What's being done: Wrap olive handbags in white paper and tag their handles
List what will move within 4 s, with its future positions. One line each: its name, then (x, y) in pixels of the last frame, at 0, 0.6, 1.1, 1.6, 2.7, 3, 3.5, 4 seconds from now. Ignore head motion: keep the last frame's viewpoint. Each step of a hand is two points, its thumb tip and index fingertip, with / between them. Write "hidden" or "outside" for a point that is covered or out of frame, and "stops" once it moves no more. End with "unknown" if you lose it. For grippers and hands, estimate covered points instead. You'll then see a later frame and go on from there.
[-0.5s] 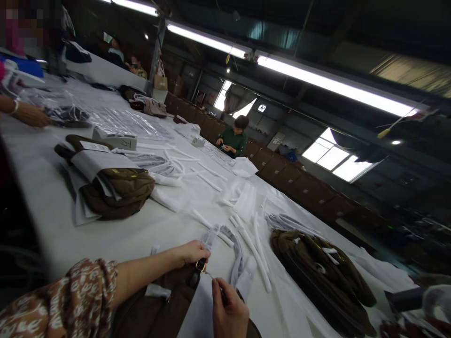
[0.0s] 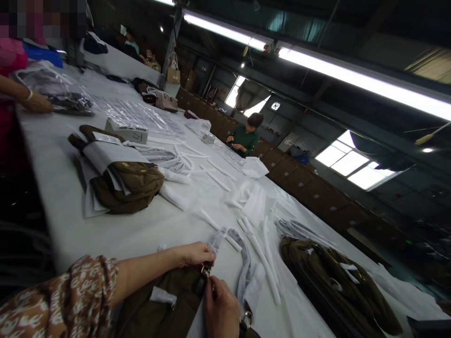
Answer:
olive handbag with paper band: (180, 305) (178, 298) stops
white barcode hang tag: hidden hidden hidden hidden (185, 298) (185, 299) (186, 296) (201, 275)
left hand: (218, 260)/(212, 266) (204, 271)/(210, 266) (201, 274)/(203, 271) (195, 257)/(195, 259) (207, 262)/(205, 267) (204, 259)/(203, 260) (202, 246)/(203, 249) (209, 265)/(214, 252)
right hand: (212, 278)/(207, 281) (215, 279)/(210, 281) (210, 274)/(206, 279) (209, 275)/(205, 279) (204, 262)/(200, 265) (211, 262)/(205, 267) (191, 300)/(184, 292) (205, 265)/(201, 259)

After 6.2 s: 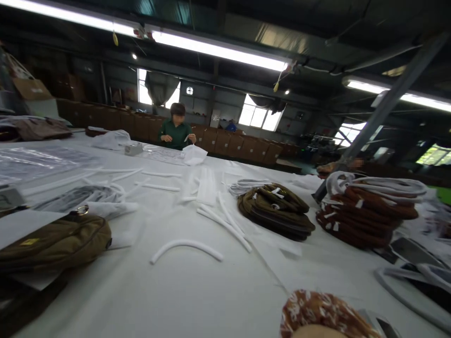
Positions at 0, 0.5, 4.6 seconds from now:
olive handbag with dark base: (276, 200) (276, 200) (224, 283)

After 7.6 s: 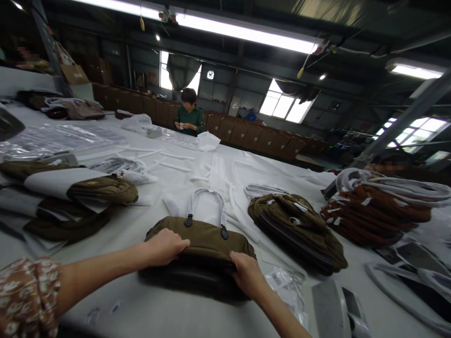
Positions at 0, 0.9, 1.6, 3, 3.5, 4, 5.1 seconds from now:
white foam tube: hidden hidden hidden (239, 199) (239, 199) (238, 191) (215, 247)
white paper liner sheet: hidden hidden hidden hidden hidden (223, 248) (203, 242)
left hand: (175, 254)/(181, 248) (167, 252)/(171, 253) (160, 259)/(185, 256) unknown
right hand: (233, 267)/(232, 266) (238, 264)/(230, 266) (221, 290)/(225, 280) unknown

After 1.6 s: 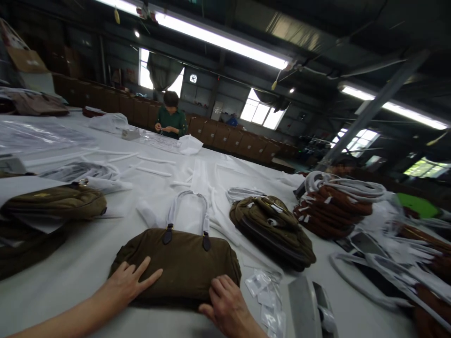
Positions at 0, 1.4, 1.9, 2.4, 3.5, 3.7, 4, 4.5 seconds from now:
olive handbag with dark base: (180, 268) hidden hidden (176, 259) (173, 267) (174, 266) (172, 267) (170, 267)
white foam tube: hidden (219, 203) (219, 203) (218, 195) (195, 256) (194, 256) (196, 258) (198, 255)
white paper liner sheet: hidden hidden hidden (203, 255) (182, 252) (181, 251) (180, 254) (182, 247)

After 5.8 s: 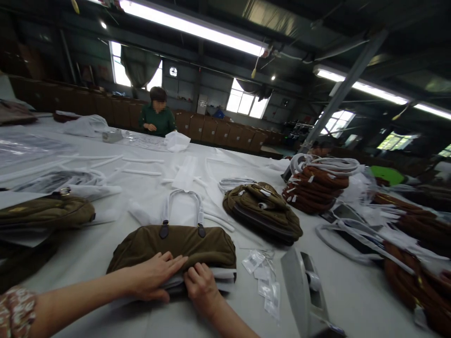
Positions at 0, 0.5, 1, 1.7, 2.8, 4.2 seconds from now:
white paper liner sheet: (201, 277) (228, 280) (226, 278) (223, 275) stops
right hand: (186, 277)/(186, 281) (185, 293)/(193, 280) (201, 286)/(199, 264) (197, 218)/(194, 217) (191, 205)/(196, 204) (198, 281)/(187, 271)

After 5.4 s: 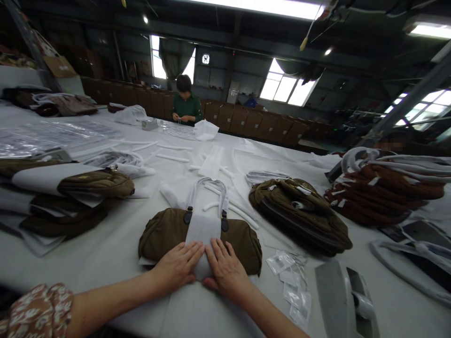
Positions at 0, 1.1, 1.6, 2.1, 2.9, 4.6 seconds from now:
left hand: (194, 275)/(206, 250) (197, 275)/(205, 253) (188, 273)/(203, 262) (191, 290)/(196, 247) (192, 246)/(192, 223) unknown
right hand: (203, 280)/(205, 246) (220, 279)/(209, 278) (222, 261)/(217, 261) (222, 256)/(220, 258) (201, 265)/(200, 244) outside

